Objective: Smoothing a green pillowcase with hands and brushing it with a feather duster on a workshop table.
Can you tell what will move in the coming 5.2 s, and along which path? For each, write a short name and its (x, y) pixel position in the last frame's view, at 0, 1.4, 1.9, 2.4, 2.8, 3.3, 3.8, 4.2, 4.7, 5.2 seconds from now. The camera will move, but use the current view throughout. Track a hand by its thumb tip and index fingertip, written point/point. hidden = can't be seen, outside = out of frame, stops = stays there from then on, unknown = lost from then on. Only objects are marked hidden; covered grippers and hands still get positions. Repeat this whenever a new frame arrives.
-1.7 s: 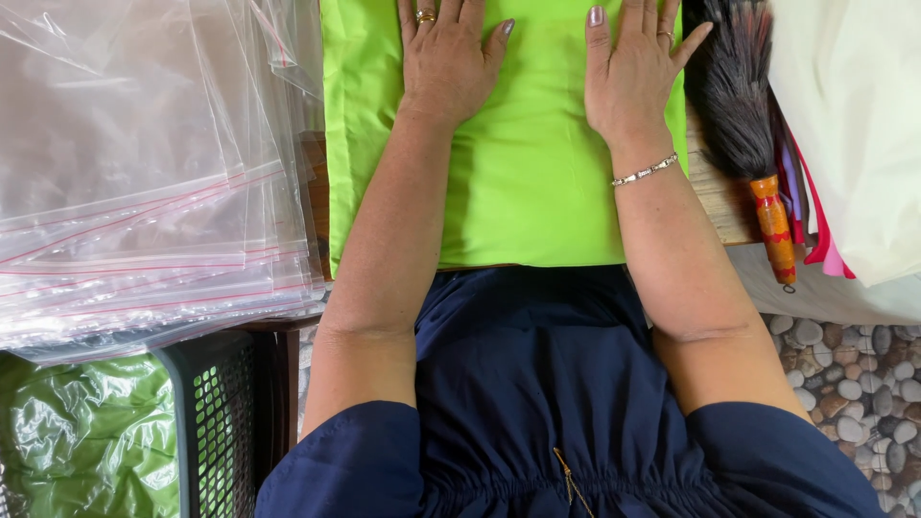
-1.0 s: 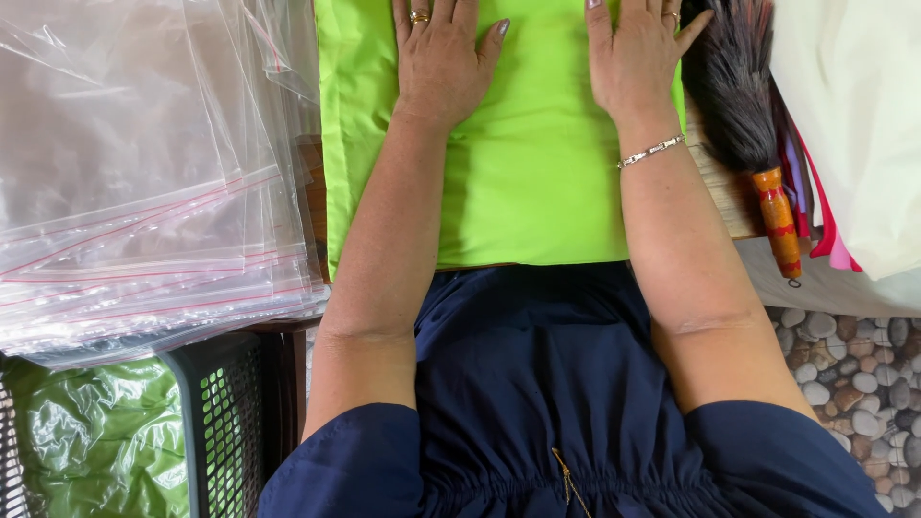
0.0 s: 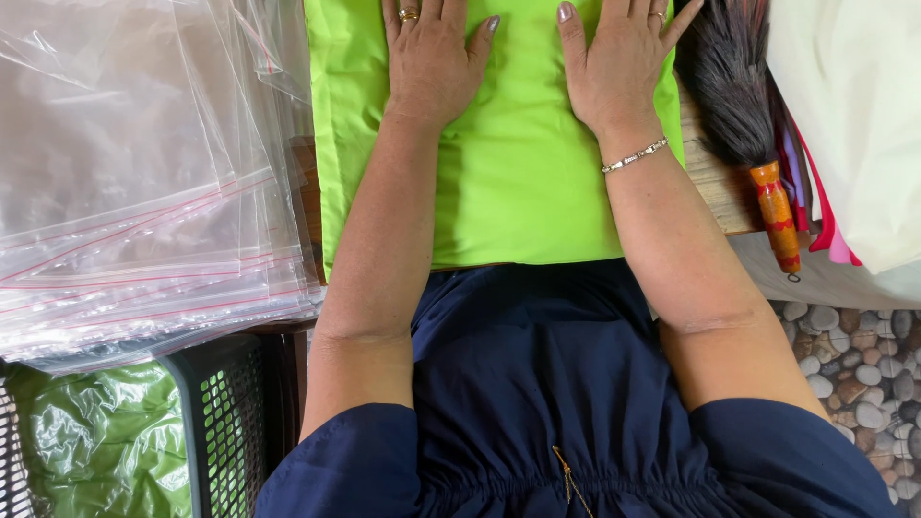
feather duster with orange handle: (737, 86) (737, 86) (737, 86) (737, 86) (738, 95) (708, 122) (507, 177) (737, 90) (635, 73) (470, 157)
left hand: (492, 17)/outside (472, 27)/outside (459, 121)/(420, 63) (494, 180)/(464, 115) (537, 211)/(497, 142) (536, 224)/(504, 156) (497, 139)/(457, 77) (494, 153)/(452, 89) (490, 155)/(450, 92) (476, 165)/(451, 135)
right hand: (564, 4)/outside (587, 5)/outside (578, 47)/outside (626, 159)/(650, 110) (724, 170)/(758, 128) (750, 189)/(762, 152) (641, 224)/(629, 204) (766, 146)/(770, 113) (679, 113)/(673, 94) (581, 187)/(569, 179)

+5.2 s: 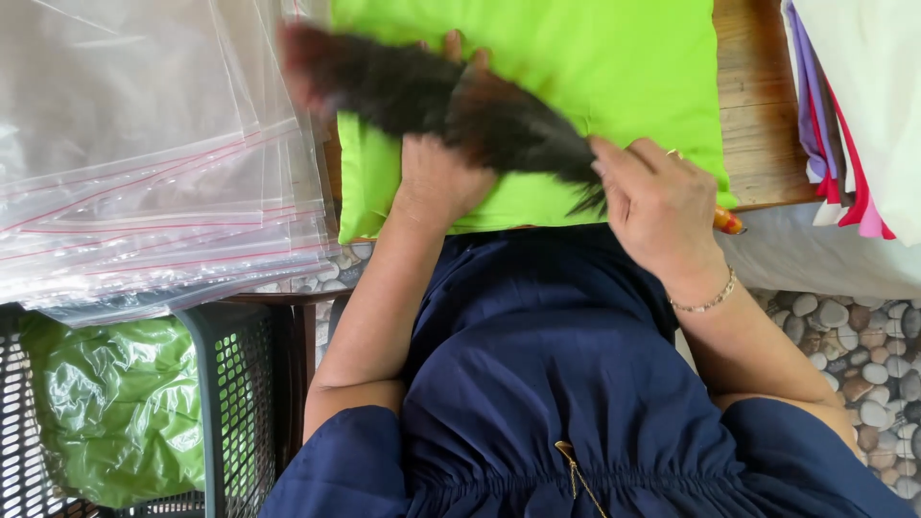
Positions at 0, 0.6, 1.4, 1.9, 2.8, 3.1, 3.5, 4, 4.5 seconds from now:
lime green pillow: (527, 72) (527, 72) (527, 72) (527, 72) (527, 72) (527, 72) (527, 72) (522, 84) (561, 65)
feather duster with orange handle: (497, 122) (525, 111) (548, 128) (699, 68) (698, 91) (761, 82) (777, 87) outside outside
left hand: (503, 129)/(479, 98) (516, 120)/(478, 93) (498, 130)/(487, 110) (515, 120)/(480, 56) (516, 121)/(483, 60) (521, 125)/(482, 59) (510, 114)/(463, 48) (539, 65)/(530, 47) (579, 75)/(597, 63)
right hand: (612, 150)/(599, 142) (641, 170)/(630, 156) (669, 183)/(659, 172) (763, 165)/(758, 144) (771, 160)/(763, 142) (800, 157)/(804, 130) (829, 160)/(824, 139) outside outside

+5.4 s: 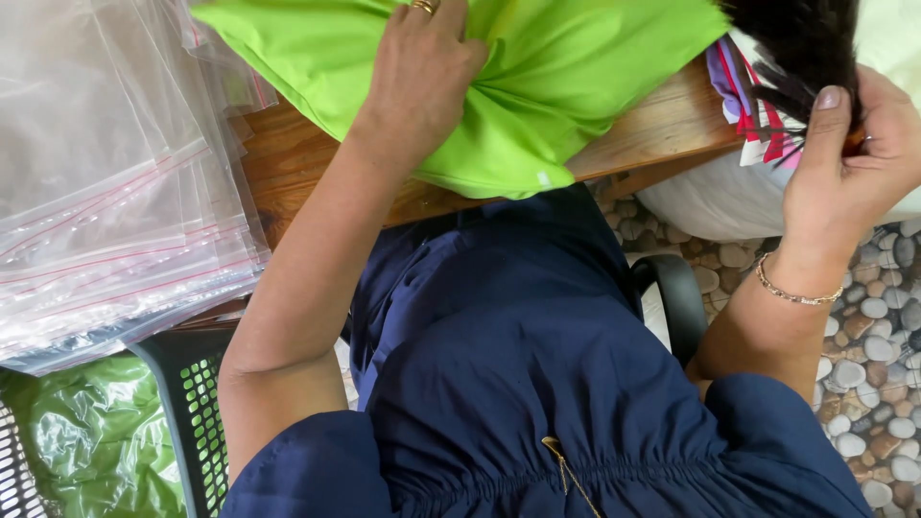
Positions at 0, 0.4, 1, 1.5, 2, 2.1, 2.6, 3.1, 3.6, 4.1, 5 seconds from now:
lime green pillow: (482, 43) (485, 68) (474, 61) stops
feather duster with orange handle: (803, 36) (520, 66) (540, 56) (620, 7) (637, 18) (677, 21) (553, 54) (567, 55) (539, 69) (591, 48) (461, 123)
left hand: (446, 64)/(451, 70) (470, 73)/(424, 54) (476, 91)/(424, 65) (458, 81)/(406, 15) (459, 79)/(408, 13) (459, 79)/(407, 13) (456, 79)/(405, 27) (453, 82)/(408, 42) (454, 80)/(405, 21) (454, 79)/(399, 13) (448, 85)/(401, 42)
right hand: (837, 88)/(831, 70) (624, 140)/(608, 115) (630, 135)/(615, 114) (680, 79)/(670, 44) (693, 88)/(685, 58) (716, 86)/(713, 48) (647, 117)/(635, 99) (638, 127)/(630, 104) (631, 125)/(623, 111) (662, 108)/(658, 91) (581, 157)/(566, 145)

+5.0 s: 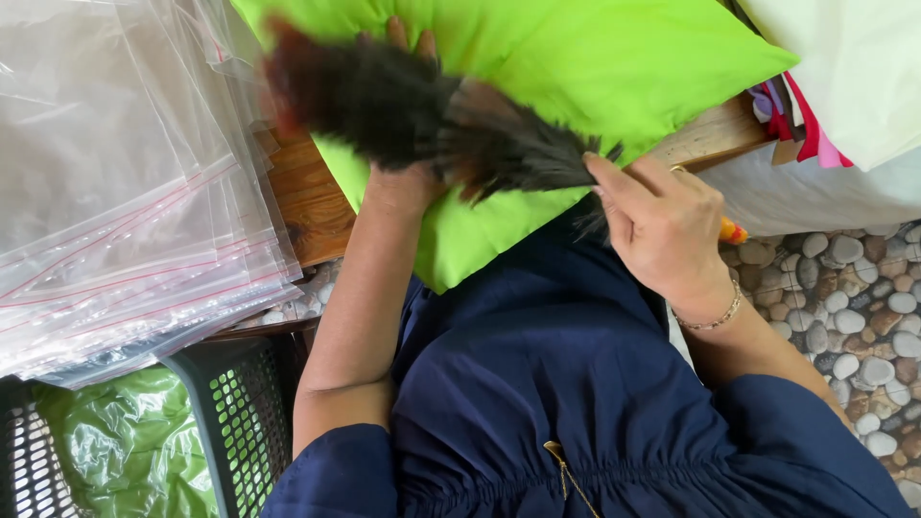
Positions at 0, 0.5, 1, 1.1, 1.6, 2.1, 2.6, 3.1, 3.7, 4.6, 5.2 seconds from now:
lime green pillow: (504, 65) (504, 65) (504, 65) (504, 65) (504, 65) (503, 59) (476, 98) stops
feather duster with orange handle: (489, 137) (639, 41) (717, 31) (676, 33) (729, 39) (774, 45) (621, 85) (691, 47) (612, 56) (671, 61) (786, 20)
left hand: (474, 99)/(426, 57) (481, 94)/(427, 33) (481, 93)/(428, 33) (481, 92)/(428, 33) (561, 105)/(493, 8) (508, 78)/(524, 82) (517, 130)/(451, 49) (497, 112)/(426, 43) (499, 114)/(429, 45) (495, 114)/(427, 45) (491, 110)/(422, 46)
right hand: (611, 168)/(596, 156) (704, 118)/(697, 95) (753, 92)/(754, 54) (730, 105)/(727, 71) (769, 97)/(767, 63) (814, 99)/(810, 67) (697, 134)/(696, 111) (755, 102)/(749, 76) (691, 95)/(680, 74) (734, 154)/(726, 118) (805, 98)/(808, 43)

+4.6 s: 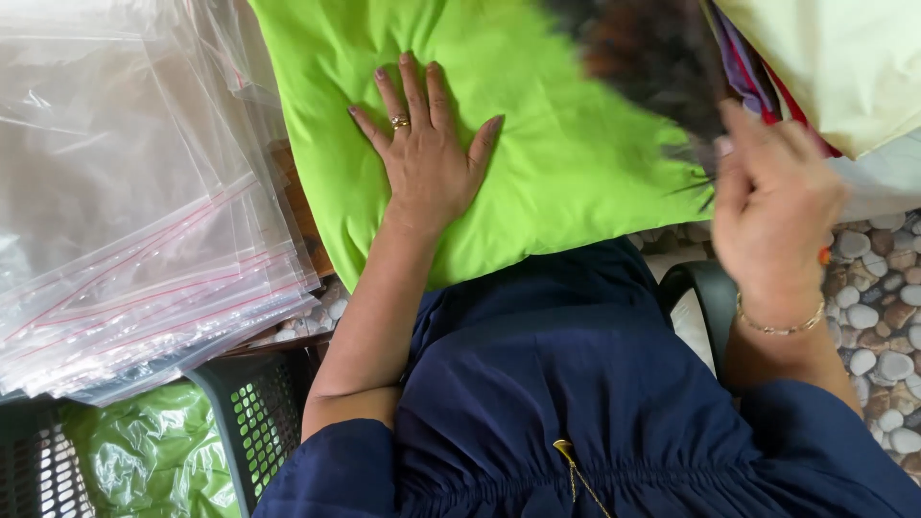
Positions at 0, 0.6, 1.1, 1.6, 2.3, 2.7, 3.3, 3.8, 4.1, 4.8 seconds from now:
lime green pillow: (475, 101) (475, 101) (475, 101) (475, 101) (475, 101) (486, 111) (507, 28) (507, 28) (507, 28) (502, 39)
feather duster with orange handle: (655, 60) (747, 27) (704, 24) outside (698, 33) stops
left hand: (495, 122)/(428, 62) (491, 119)/(423, 64) (487, 122)/(420, 65) (489, 123)/(422, 66) (435, 127)/(348, 83) (388, 108)/(319, 83) (473, 47)/outside (509, 68)/outside (492, 93)/(449, 27) (437, 125)/(412, 123)
right hand: (724, 146)/(713, 113) (787, 92)/(785, 41) (736, 90)/(721, 77) (720, 69)/(726, 48) (613, 49)/outside (588, 53)/(585, 6) (553, 70)/outside (550, 106)/(571, 26) (608, 59)/(628, 6) (582, 96)/(580, 66)

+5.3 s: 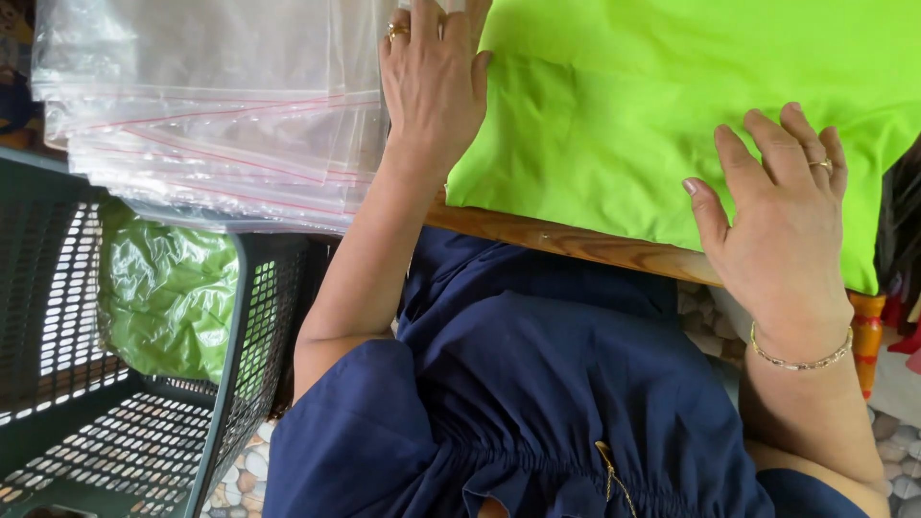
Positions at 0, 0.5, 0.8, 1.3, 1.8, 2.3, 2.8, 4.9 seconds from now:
clear plastic zip bag: (223, 43) (223, 43) (223, 43) (224, 51) (251, 55) (253, 66) (253, 64) (245, 107)
left hand: (481, 54)/(457, 41) (392, 50)/(391, 26) (388, 13)/outside (362, 38)/(337, 23) (415, 19)/(424, 24) (457, 75)/(412, 43) (422, 41)/(387, 56) (431, 7)/(394, 42)
right hand: (694, 180)/(724, 136) (629, 169)/(640, 107) (605, 150)/(614, 85) (593, 135)/(602, 84) (601, 124)/(610, 79) (603, 123)/(613, 75) (601, 122)/(611, 75) (432, 172)/(456, 28)

